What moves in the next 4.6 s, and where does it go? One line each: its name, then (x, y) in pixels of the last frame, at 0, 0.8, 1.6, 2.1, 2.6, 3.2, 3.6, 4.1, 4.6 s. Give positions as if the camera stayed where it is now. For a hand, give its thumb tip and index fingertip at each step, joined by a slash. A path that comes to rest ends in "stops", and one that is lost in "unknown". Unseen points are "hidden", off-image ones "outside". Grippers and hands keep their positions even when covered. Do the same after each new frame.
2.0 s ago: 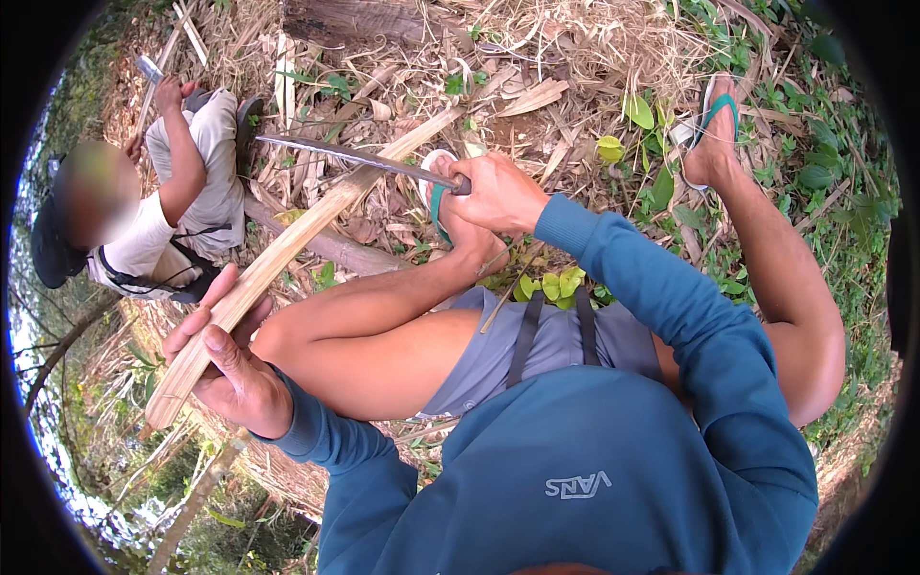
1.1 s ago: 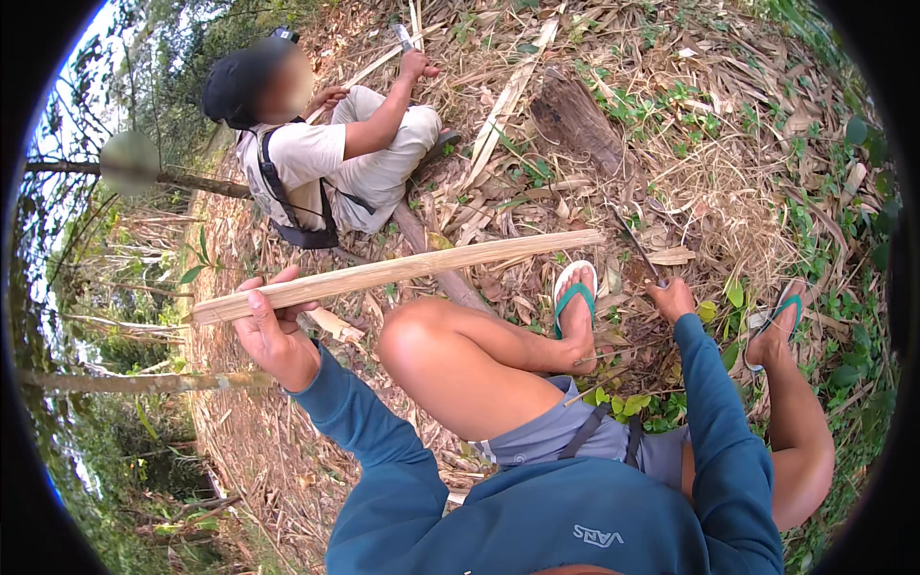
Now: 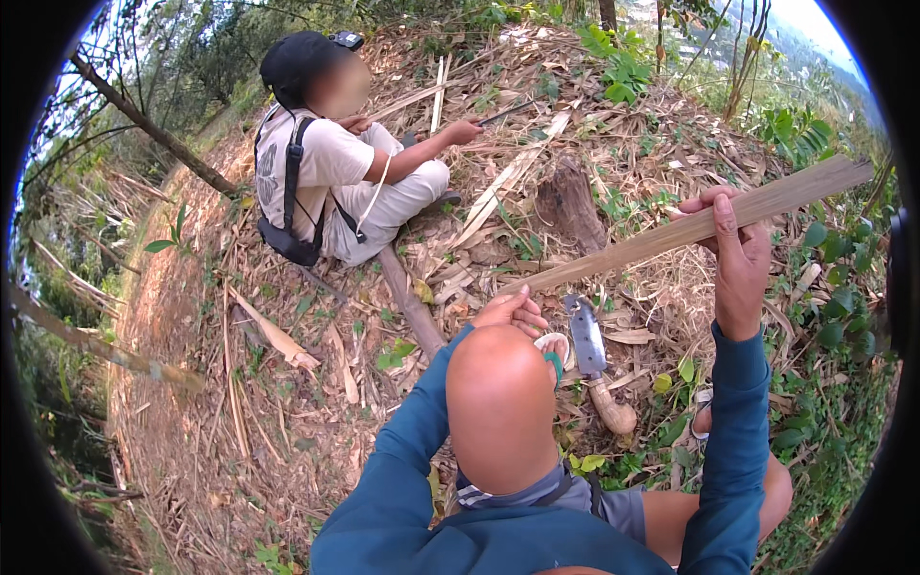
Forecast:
long pale wooden strip: (683, 230) (543, 233) (492, 226) (507, 229) (519, 238) (496, 309) (486, 305) (484, 297) (499, 299)
machete with holes in the blade and wooden handle: (591, 359) (591, 359) (597, 354) (600, 270) (575, 271) (495, 336) (497, 332) (490, 333) (525, 315)
left hand: (525, 288)/(533, 310) (489, 133)/(492, 109) (430, 147)/(448, 142) (391, 150)/(449, 172) (429, 170)/(468, 208) (400, 314)/(418, 324) (382, 290)/(403, 312) (405, 258)/(415, 280) (399, 266)/(415, 287)
right hand: (726, 200)/(703, 192) (616, 323)/(619, 321) (597, 388)/(615, 377) (590, 335)/(601, 318) (571, 338)/(578, 333) (529, 377)/(536, 364) (530, 369)/(538, 364) (528, 362)/(536, 357) (549, 356)/(556, 356)

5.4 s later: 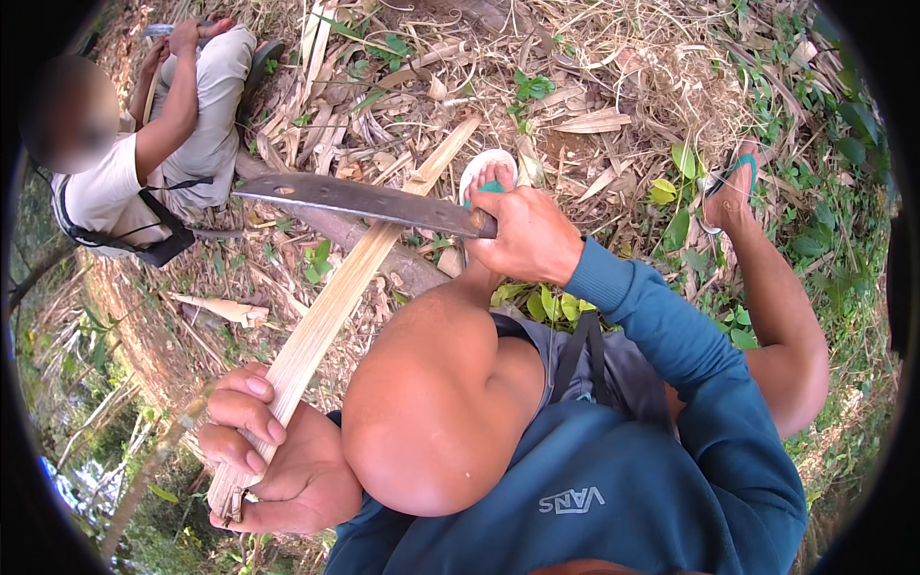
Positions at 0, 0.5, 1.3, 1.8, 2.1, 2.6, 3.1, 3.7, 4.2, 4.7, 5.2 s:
long pale wooden strip: (345, 287) (331, 319) (324, 310) (343, 275) (336, 282) (338, 257) (336, 256) (319, 254) (290, 229) (283, 211) (287, 243)
machete with holes in the blade and wooden handle: (410, 210) (382, 271) (375, 270) (428, 177) (396, 227) (432, 162) (419, 191) (455, 145) (453, 160) (498, 142) (488, 146)
left hand: (224, 528)/(255, 464) (240, 529)/(265, 467) (225, 507)/(251, 451) (211, 498)/(242, 440) (213, 498)/(240, 440) (197, 474)/(219, 413) (195, 471)/(215, 415) (176, 451)/(200, 392) (129, 412)/(160, 343) (118, 378)/(151, 312) (133, 414)/(168, 333)
right hand: (482, 240)/(479, 219) (463, 270)/(468, 249) (462, 265)/(464, 243) (480, 200)/(486, 192) (465, 228)/(471, 213) (479, 185)/(487, 174) (477, 204)/(478, 185) (498, 177)/(506, 166) (503, 187)/(512, 177) (524, 174)/(536, 168) (520, 181)/(534, 176)

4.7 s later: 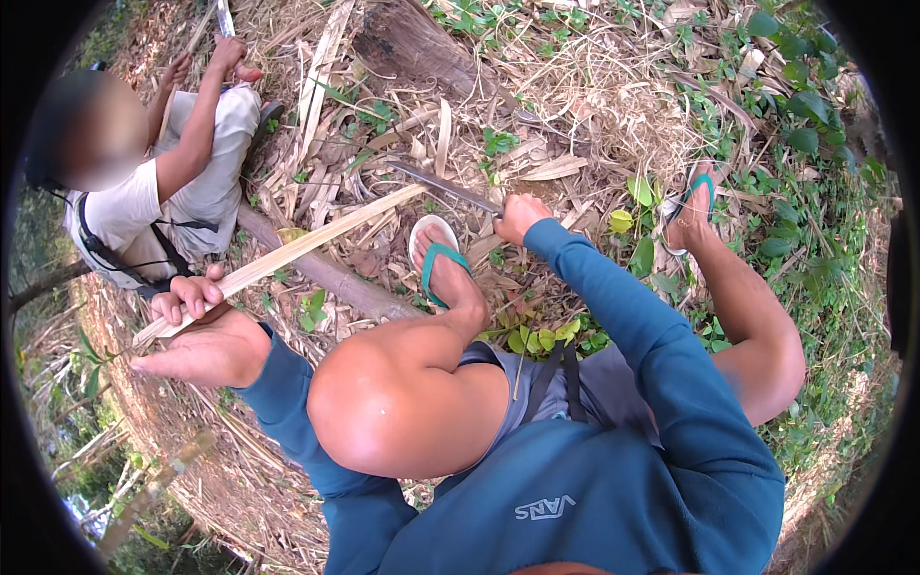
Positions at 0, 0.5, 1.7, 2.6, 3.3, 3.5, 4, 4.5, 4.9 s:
long pale wooden strip: (290, 252) (296, 274) (315, 269) (324, 273) (315, 268) (306, 264) (312, 275) (319, 302) (283, 298)
machete with holes in the blade and wooden handle: (467, 197) (459, 201) (421, 223) (410, 233) (430, 223) (463, 195) (481, 191) (512, 206) (491, 201)
left hand: (135, 377)/(176, 322) (148, 405)/(191, 339) (156, 418)/(197, 361) (163, 434)/(205, 373) (150, 424)/(193, 363) (144, 403)/(192, 343) (150, 441)/(189, 381) (128, 463)/(163, 415) (111, 513)/(131, 466)
right hand: (491, 223)/(502, 217) (488, 230)/(502, 224) (456, 249)/(465, 245) (454, 249)/(463, 239) (471, 245)/(478, 233) (489, 228)/(501, 221) (509, 220)/(519, 215) (538, 232)/(547, 224) (522, 232)/(534, 227)

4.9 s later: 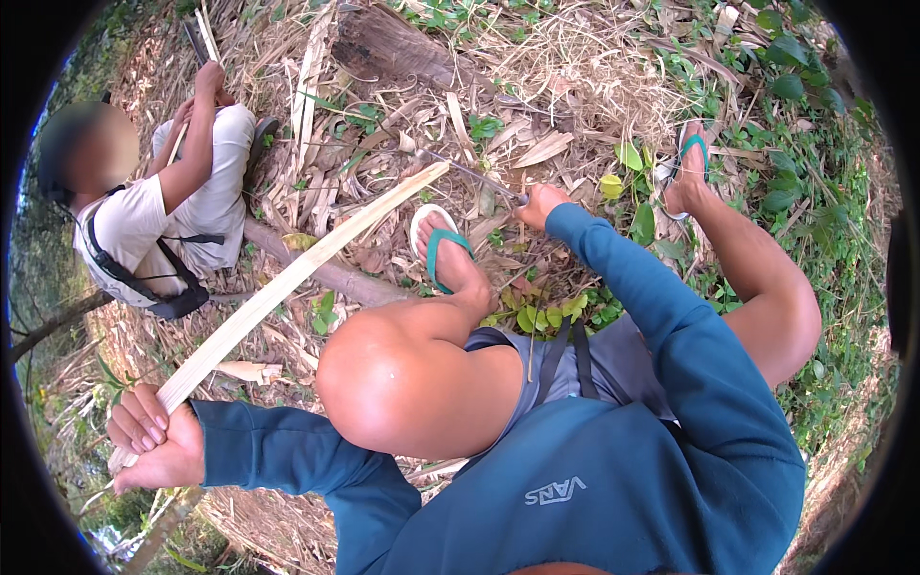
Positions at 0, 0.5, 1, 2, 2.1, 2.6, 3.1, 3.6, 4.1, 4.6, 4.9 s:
long pale wooden strip: (285, 283) (282, 181) (266, 195) (310, 235) (306, 248) (318, 280) (331, 274) (336, 275) (335, 269) stops
machete with holes in the blade and wooden handle: (489, 183) (507, 191) (476, 195) (417, 207) (398, 248) (387, 277) (404, 242) (403, 268) (439, 204) (455, 205) (487, 184)
left hand: (115, 497)/(136, 450) (106, 354)/(150, 269) (85, 410)/(108, 325) (126, 346)/(187, 297) (138, 367)/(201, 321) (181, 412)/(222, 369) (192, 421)/(232, 376) (196, 425)/(236, 379) (192, 419)/(233, 373) (192, 419)/(229, 372) (189, 408)/(224, 361)
right hand: (522, 211)/(535, 205) (528, 217)/(541, 209) (509, 215)/(527, 208) (460, 257)/(477, 249) (447, 272)/(465, 264) (434, 295)/(442, 277) (453, 274)/(459, 260) (458, 271)/(466, 261) (474, 233)/(483, 229) (491, 225)/(501, 221) (516, 210)/(529, 208)

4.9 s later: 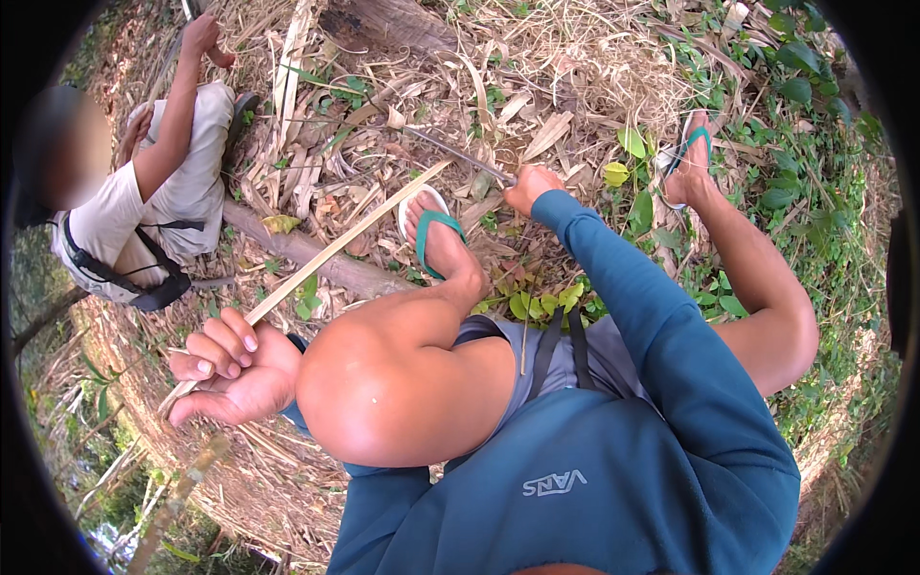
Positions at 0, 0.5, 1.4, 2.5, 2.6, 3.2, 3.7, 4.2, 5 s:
long pale wooden strip: (313, 264) (327, 264) (326, 274) (307, 248) (308, 241) (312, 232) (301, 235) (303, 248) (299, 258)
machete with holes in the blade and wooden handle: (480, 165) (398, 227) (402, 226) (430, 202) (451, 188) (462, 190) (493, 175) (489, 178) (392, 230)
left hand: (173, 427)/(205, 374) (168, 428)/(226, 387) (176, 420)/(233, 390) (131, 351)/(195, 329) (128, 339)/(191, 319) (120, 345)/(180, 326) (123, 345)/(171, 331) (125, 352)/(177, 343) (120, 407)/(177, 394)
right hand: (511, 193)/(523, 191) (455, 246)/(457, 231) (447, 248)/(457, 241) (482, 216)/(493, 211) (497, 209)/(509, 208) (497, 215)/(509, 206) (513, 211)/(525, 203) (510, 217)/(522, 213) (438, 256)/(443, 234)

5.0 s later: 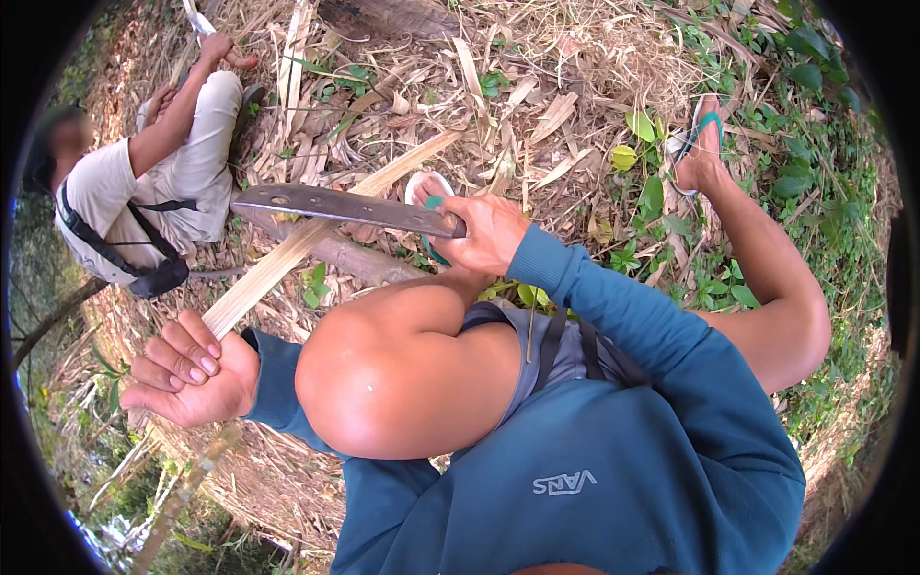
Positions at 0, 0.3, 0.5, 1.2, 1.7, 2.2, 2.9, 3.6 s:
long pale wooden strip: (298, 246) (296, 264) (313, 243) (311, 245) (311, 263) (317, 254) (314, 253) (308, 252)
machete with holes in the blade and wooden handle: (394, 216) (374, 245) (397, 199) (401, 192) (392, 218) (415, 184) (448, 165) (484, 159)
left hand: (124, 397)/(178, 383) (147, 387)/(209, 368) (149, 399)/(208, 380) (154, 393)/(214, 374) (159, 405)/(219, 387) (160, 403)/(218, 382) (161, 396)/(219, 377) (151, 382)/(210, 366)
right hand: (441, 242)/(446, 219) (428, 258)/(439, 235) (434, 235)/(439, 221) (440, 224)/(440, 204) (451, 240)/(438, 216) (459, 208)/(463, 198) (482, 192)/(490, 185) (511, 189)/(524, 182)

